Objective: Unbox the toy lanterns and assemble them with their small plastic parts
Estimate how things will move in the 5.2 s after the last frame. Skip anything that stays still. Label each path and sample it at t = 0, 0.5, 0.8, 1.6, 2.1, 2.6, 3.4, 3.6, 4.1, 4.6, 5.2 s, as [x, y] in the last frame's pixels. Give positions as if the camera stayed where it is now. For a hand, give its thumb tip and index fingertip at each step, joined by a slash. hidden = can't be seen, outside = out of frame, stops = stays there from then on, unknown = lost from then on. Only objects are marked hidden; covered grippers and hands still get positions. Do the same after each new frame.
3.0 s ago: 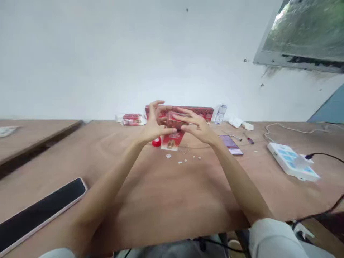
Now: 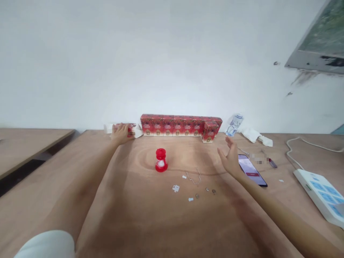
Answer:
red box with open white flaps: [126, 130] [122, 154] [121, 170] stops
red toy lantern: [161, 160] [161, 160] [161, 160] [174, 195] [185, 200] [182, 217] [188, 215] [188, 217] [185, 216] [186, 216] [185, 210]
silver button battery: [197, 196] hidden hidden hidden [207, 208] [200, 232] [199, 238] [198, 241] hidden hidden hidden
left hand: [135, 137]/[132, 126] [135, 156]/[130, 149] [148, 172]/[158, 160] [178, 213]/[174, 196] [188, 222]/[186, 202] [194, 239]/[187, 221] [193, 239]/[193, 223] [195, 239]/[191, 227] [191, 231]/[190, 210] [196, 235]/[195, 215] [191, 227]/[190, 209]
right hand: [218, 148]/[226, 137] [193, 187]/[186, 179] [204, 200]/[191, 193] [206, 205]/[197, 202] [212, 219]/[208, 213] [206, 239]/[200, 237] [206, 245]/[202, 249] [206, 249]/[200, 252] [216, 216]/[212, 215] [201, 245]/[196, 244] [205, 238]/[202, 239]

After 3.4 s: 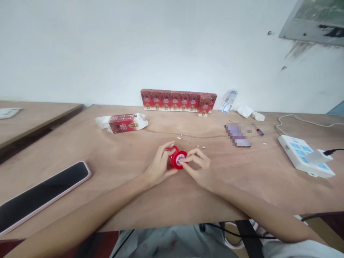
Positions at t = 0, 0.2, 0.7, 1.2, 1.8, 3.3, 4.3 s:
red toy lantern: [177, 158] [177, 160] [174, 160] [175, 159] [175, 156] [171, 152] [176, 156]
silver button battery: [198, 146] [198, 146] [198, 146] [198, 146] [198, 146] [198, 146] [180, 158]
left hand: [178, 167]/[178, 153] [179, 166]/[176, 156] [177, 164]/[176, 146] [180, 164]/[180, 149] [177, 160]/[176, 146] [174, 158]/[173, 143] [181, 162]/[180, 147]
right hand: [185, 161]/[181, 164] [184, 163]/[180, 165] [196, 149]/[192, 149] [182, 164]/[178, 165] [186, 161]/[183, 161] [202, 144]/[199, 141] [184, 162]/[179, 162]

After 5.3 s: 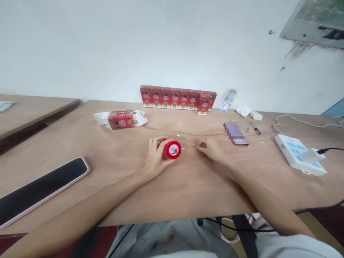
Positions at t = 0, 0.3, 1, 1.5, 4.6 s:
silver button battery: [194, 145] [190, 145] [188, 149] [176, 151] hidden
right hand: [198, 147]/[198, 149] [194, 146]/[192, 143] [189, 148]/[189, 149] [180, 154]/[177, 155] [175, 165]/[181, 153]

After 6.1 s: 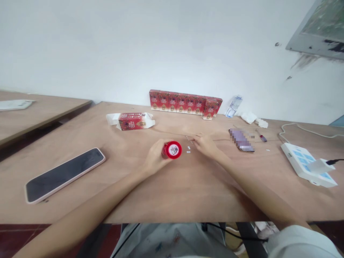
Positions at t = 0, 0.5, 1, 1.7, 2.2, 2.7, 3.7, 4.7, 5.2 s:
red toy lantern: [172, 150] [167, 147] [173, 151] [173, 154] [173, 155] [173, 157] [172, 153] [173, 156] [173, 157]
white plastic battery cover: hidden hidden [180, 139] [177, 154] [179, 157] [180, 155] [174, 151] [176, 154] [176, 156]
left hand: [175, 155]/[173, 143] [170, 153]/[168, 139] [173, 159]/[174, 144] [177, 162]/[176, 146] [178, 162]/[177, 148] [180, 163]/[176, 149] [180, 162]/[176, 144] [181, 165]/[177, 146] [181, 166]/[179, 147]
right hand: [194, 141]/[189, 141] [177, 147]/[175, 146] [184, 146]/[180, 143] [181, 160]/[175, 160] [182, 163]/[179, 166] [181, 158]/[180, 155] [174, 149]/[175, 151] [175, 150]/[175, 154] [174, 154]/[177, 146]

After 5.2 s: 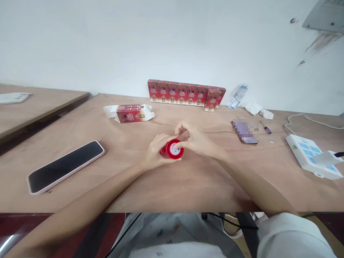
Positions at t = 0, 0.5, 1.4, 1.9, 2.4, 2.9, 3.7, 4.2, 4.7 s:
red toy lantern: [172, 149] [162, 136] [172, 140] [172, 141] [172, 142] [172, 143] [171, 141] stops
white plastic battery cover: [175, 148] [162, 135] [176, 139] [174, 140] [173, 141] [173, 141] [173, 140] stops
small white plastic piece: hidden hidden hidden hidden [188, 137] [188, 137] [186, 132] [176, 135] [175, 136]
left hand: [181, 158]/[178, 140] [171, 140]/[158, 126] [172, 147]/[172, 137] [171, 147]/[172, 138] [171, 148]/[172, 140] [171, 147]/[171, 141] [171, 146]/[171, 138] [172, 146]/[170, 134] [172, 145]/[169, 135]
right hand: [173, 146]/[176, 138] [163, 149]/[168, 131] [191, 139]/[187, 137] [191, 141]/[188, 141] [189, 141]/[188, 142] [187, 141]/[188, 141] [186, 133]/[187, 135] [177, 136]/[179, 137] [177, 137]/[177, 137]

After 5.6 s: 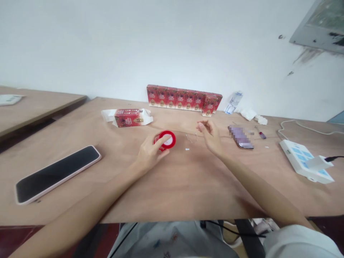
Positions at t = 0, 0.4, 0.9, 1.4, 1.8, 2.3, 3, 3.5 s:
red toy lantern: [166, 140] [166, 142] [166, 141] [167, 141] [168, 142] [177, 155] [172, 149] [165, 143]
white plastic battery cover: [168, 140] [168, 141] [167, 140] [168, 141] [169, 141] [180, 156] [175, 148] [163, 142]
left hand: [167, 146]/[169, 137] [166, 146]/[171, 138] [165, 146]/[170, 137] [165, 147]/[171, 138] [166, 148]/[171, 140] [178, 160]/[185, 155] [173, 154]/[176, 147] [167, 147]/[168, 133]
right hand: [198, 126]/[196, 126] [187, 150]/[186, 148] [191, 146]/[190, 148] [211, 134]/[208, 136] [194, 146]/[192, 146] [186, 157]/[183, 155] [193, 144]/[190, 139] [196, 144]/[189, 140]

